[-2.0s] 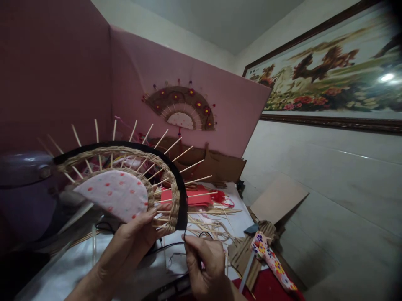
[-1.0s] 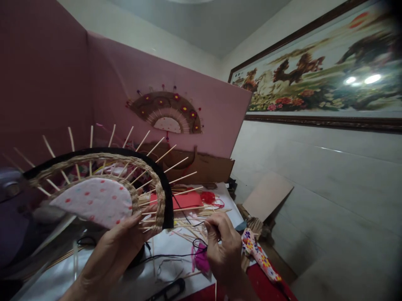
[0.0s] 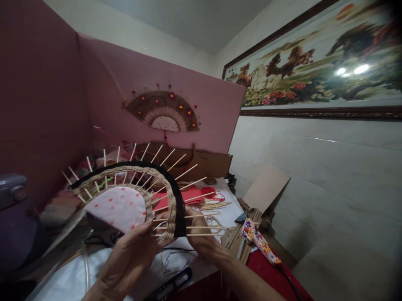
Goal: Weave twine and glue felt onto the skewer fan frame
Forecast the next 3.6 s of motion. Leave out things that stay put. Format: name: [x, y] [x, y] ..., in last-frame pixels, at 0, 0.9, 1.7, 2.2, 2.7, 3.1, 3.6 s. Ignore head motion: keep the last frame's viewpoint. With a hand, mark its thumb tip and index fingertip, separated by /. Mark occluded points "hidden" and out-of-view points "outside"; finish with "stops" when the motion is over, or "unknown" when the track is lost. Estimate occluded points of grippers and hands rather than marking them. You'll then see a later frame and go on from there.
woven skewer fan frame: [129, 197] [126, 201] [138, 203] [133, 203] [127, 202] [121, 201] [121, 202]
black yarn strand: [197, 222] [202, 217] [193, 231] [196, 234] [193, 231] [190, 236] [190, 237]
left hand: [155, 219]/[165, 207] [157, 224]/[163, 214] [163, 229]/[171, 217] [163, 232]/[172, 224] unknown

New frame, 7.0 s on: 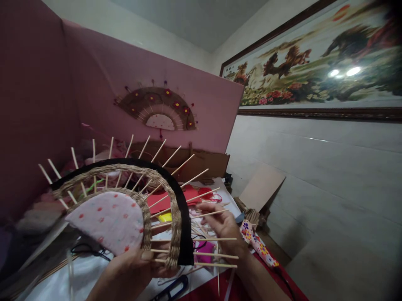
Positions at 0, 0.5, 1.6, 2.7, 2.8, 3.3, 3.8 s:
woven skewer fan frame: [122, 207] [124, 208] [135, 209] [142, 211] stops
black yarn strand: [196, 234] [190, 237] [210, 220] [198, 218] [201, 217] [203, 218] [201, 222]
left hand: [160, 252]/[168, 243] [153, 252]/[164, 243] [159, 258]/[169, 244] [158, 263]/[175, 265] [157, 263]/[173, 266] [155, 264]/[167, 269] [156, 270]/[173, 265]
right hand: [204, 215]/[201, 208] [187, 222]/[187, 236] [223, 199]/[223, 199] [204, 195]/[204, 197] [207, 194]/[208, 196] [208, 201]/[208, 204] [196, 202]/[195, 205]

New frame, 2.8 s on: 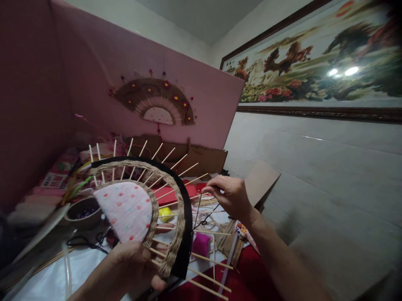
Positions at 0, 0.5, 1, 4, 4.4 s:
woven skewer fan frame: [141, 205] [138, 205] [140, 208] [195, 229] [196, 233]
black yarn strand: [199, 211] [201, 212] [199, 216] [163, 204] [161, 204]
left hand: [155, 255]/[171, 258] [153, 256]/[165, 261] [154, 261]/[171, 257] [167, 205]/[163, 204] [159, 207]/[156, 208]
right hand: [206, 188]/[206, 191] [206, 195]/[206, 199] [194, 196]/[193, 199] [198, 188]/[196, 195] [198, 191]/[195, 198]

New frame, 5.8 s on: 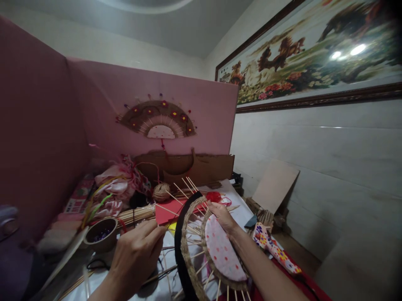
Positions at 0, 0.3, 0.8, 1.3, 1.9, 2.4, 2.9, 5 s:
black yarn strand: [168, 223] [169, 226] [171, 228] [165, 238] [166, 240] [165, 238] [165, 237] [178, 234]
left hand: [163, 233]/[166, 233] [165, 237]/[167, 239] [167, 238]/[173, 237] [156, 218]/[166, 226] [152, 220]/[163, 227] unknown
right hand: [208, 202]/[209, 212] [209, 201]/[210, 212] [211, 199]/[210, 208] [213, 198]/[211, 207] [215, 197]/[212, 204] [216, 196]/[214, 205] [215, 196]/[215, 206] unknown

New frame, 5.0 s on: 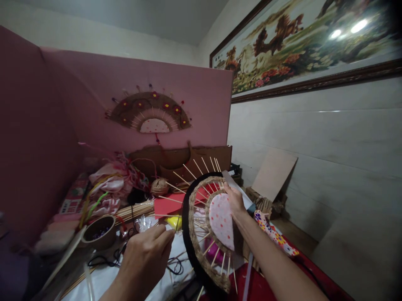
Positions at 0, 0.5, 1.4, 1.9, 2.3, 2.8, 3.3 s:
woven skewer fan frame: hidden hidden [211, 216] [212, 210] [213, 208] [215, 208] [216, 202]
black yarn strand: [176, 227] [178, 225] [178, 224] [179, 225] [180, 225] [182, 226] [184, 225]
left hand: [170, 237]/[171, 241] [167, 237]/[178, 230] [172, 235]/[179, 230] [170, 237]/[178, 233] [173, 237]/[178, 235] [175, 236]/[184, 233] [177, 236]/[178, 252]

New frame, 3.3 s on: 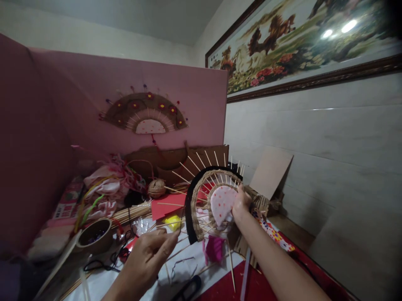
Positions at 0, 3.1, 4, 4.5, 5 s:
woven skewer fan frame: [213, 201] [216, 198] [214, 199] [202, 188] [208, 193]
black yarn strand: [180, 226] [183, 231] [178, 234] [161, 223] [166, 226]
left hand: [174, 237]/[175, 253] [181, 240]/[186, 234] [183, 235]/[184, 237] [168, 224]/[162, 245] [169, 226]/[168, 243]
right hand: [240, 182]/[235, 190] [239, 187]/[239, 188] [232, 188]/[232, 188] [211, 190]/[205, 191] [199, 202]/[199, 199]

